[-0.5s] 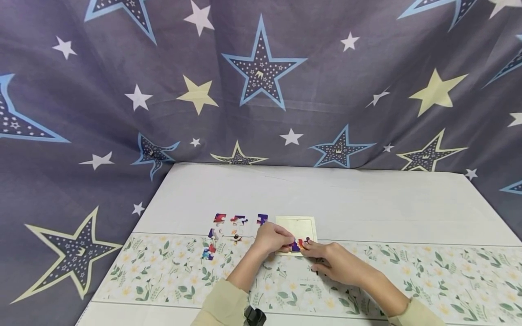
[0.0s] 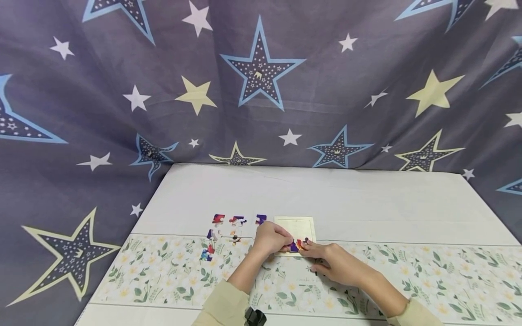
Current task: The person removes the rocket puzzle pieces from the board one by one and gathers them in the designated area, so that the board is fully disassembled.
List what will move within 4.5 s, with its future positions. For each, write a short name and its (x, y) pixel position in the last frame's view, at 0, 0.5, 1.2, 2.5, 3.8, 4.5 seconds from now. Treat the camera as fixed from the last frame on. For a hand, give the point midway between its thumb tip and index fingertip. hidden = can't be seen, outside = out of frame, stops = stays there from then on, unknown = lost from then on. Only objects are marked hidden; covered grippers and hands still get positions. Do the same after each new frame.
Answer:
purple and red puzzle piece: (295, 245) (288, 241) (264, 241) (234, 256) stops
left hand: (286, 239) (278, 235) (254, 235) (224, 248) (228, 244) (270, 238)
right hand: (299, 258) (299, 259) (299, 259) (300, 258) (302, 246) (304, 239)

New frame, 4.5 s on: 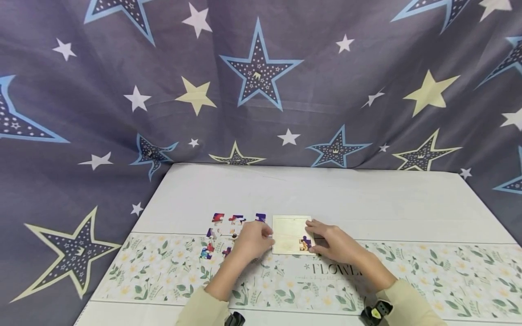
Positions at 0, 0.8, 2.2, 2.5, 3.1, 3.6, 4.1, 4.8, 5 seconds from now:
left hand: (269, 236) (302, 241) (299, 239) (298, 240) (298, 240) (298, 238) (299, 238) (296, 240) (290, 241)

